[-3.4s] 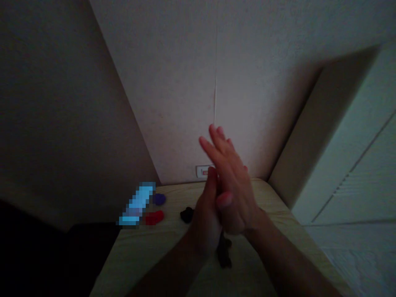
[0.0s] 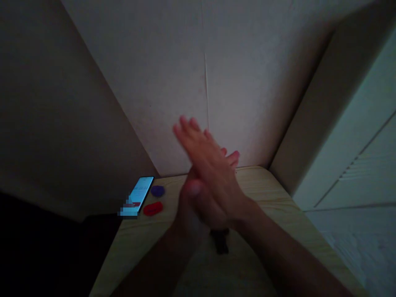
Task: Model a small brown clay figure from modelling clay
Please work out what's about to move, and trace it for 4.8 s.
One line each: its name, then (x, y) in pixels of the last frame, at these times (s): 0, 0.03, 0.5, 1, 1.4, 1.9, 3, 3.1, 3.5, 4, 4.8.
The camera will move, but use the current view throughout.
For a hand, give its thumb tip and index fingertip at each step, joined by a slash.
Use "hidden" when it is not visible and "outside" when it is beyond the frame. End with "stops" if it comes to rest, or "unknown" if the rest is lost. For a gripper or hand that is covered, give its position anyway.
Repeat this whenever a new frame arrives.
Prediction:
small brown clay ball: hidden hidden hidden hidden (229, 167) (215, 159) (210, 142) (210, 141) (213, 135) (210, 140) (211, 145)
right hand: (172, 188)/(170, 135) (184, 173)/(182, 127) (181, 189)/(172, 135) (187, 192)/(177, 123) (242, 129)/(232, 101) (242, 117)/(230, 116) (202, 154)/(210, 134) (202, 153)/(204, 132) (206, 142)/(207, 127) (208, 136)/(208, 134) (210, 131)/(202, 142)

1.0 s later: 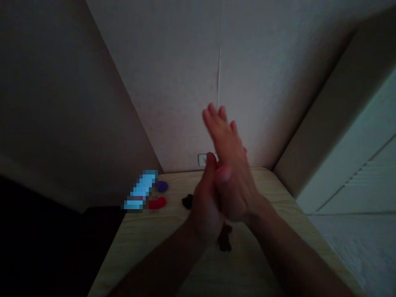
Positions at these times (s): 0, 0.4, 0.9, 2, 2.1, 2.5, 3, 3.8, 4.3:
small brown clay ball: hidden (241, 165) (227, 156) (225, 138) (225, 138) (228, 132) (223, 137) (223, 142) (225, 143)
right hand: (208, 186)/(193, 118) (257, 127)/(247, 99) (258, 115)/(244, 114) (215, 151)/(225, 130) (216, 150)/(220, 128) (221, 139)/(222, 123) (222, 133)/(221, 131) (224, 127)/(213, 139) (223, 135)/(216, 137)

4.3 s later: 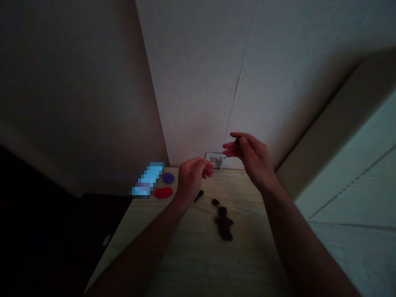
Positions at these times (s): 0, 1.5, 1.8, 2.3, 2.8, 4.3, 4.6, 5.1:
small brown clay ball: (238, 142) (237, 188) (239, 188) (237, 189) hidden hidden (235, 189) (232, 191)
left hand: (206, 159)/(212, 167) (207, 195)/(210, 203) stops
right hand: (239, 135)/(230, 136) (233, 189)/(233, 186) (239, 184)/(234, 186) (236, 188)/(231, 187) (236, 187)/(234, 185) (232, 190)/(236, 193) (235, 187)/(231, 186) (231, 193)/(236, 190)

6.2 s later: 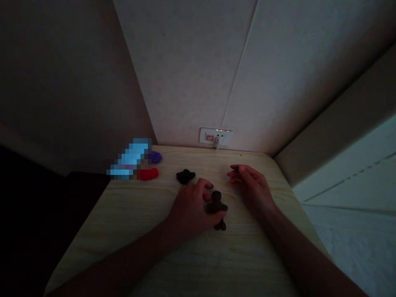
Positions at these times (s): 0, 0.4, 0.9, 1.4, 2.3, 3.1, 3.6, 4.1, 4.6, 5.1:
small brown clay ball: (236, 170) (231, 171) (239, 173) (241, 171) (225, 177) (223, 178) (225, 177) (224, 179) stops
brown clay figure: (217, 209) (218, 209) (214, 195) (214, 191) (215, 193) stops
left hand: (221, 212)/(212, 190) (222, 213)/(213, 187) (217, 202)/(211, 181) (218, 198)/(211, 181) (219, 201)/(216, 178) stops
right hand: (238, 167)/(232, 167) (231, 176)/(233, 166) (238, 174)/(239, 171) (244, 166)/(231, 170) (228, 178)/(227, 173) (226, 181)/(226, 177) (226, 180)/(228, 175) (225, 184)/(225, 178) stops

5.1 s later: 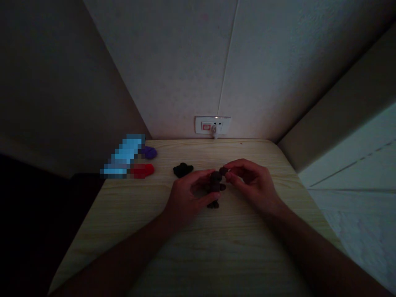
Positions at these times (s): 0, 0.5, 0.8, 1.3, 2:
right hand: (225, 175)/(224, 169) (224, 175)/(223, 169) (223, 175)/(223, 170) (220, 185)/(223, 169) (222, 186)/(225, 168)

